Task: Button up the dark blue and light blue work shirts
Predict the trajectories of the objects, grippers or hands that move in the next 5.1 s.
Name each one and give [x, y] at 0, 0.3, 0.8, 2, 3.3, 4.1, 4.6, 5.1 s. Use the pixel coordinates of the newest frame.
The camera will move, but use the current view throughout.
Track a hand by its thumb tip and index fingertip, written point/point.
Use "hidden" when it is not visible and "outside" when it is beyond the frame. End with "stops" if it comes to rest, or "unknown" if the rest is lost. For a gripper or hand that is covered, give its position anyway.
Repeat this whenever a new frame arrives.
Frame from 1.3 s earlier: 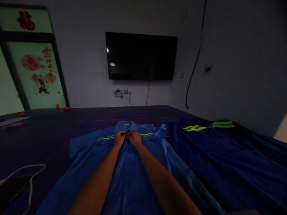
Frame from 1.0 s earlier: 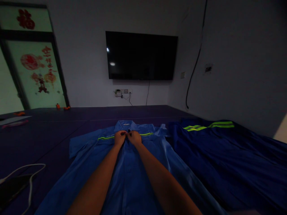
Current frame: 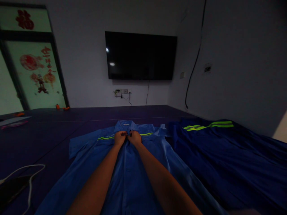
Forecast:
left hand: [126, 135]/[128, 133] [125, 135]/[127, 133] [125, 136]/[126, 136] [126, 146]/[127, 149] [126, 144]/[127, 149] [127, 143]/[124, 151] stops
right hand: [129, 136]/[129, 137] [130, 135]/[130, 135] [129, 138]/[128, 140] [129, 150]/[129, 150] [129, 149]/[130, 150] [129, 149]/[129, 150] [128, 149]/[128, 150] [128, 147]/[129, 147]

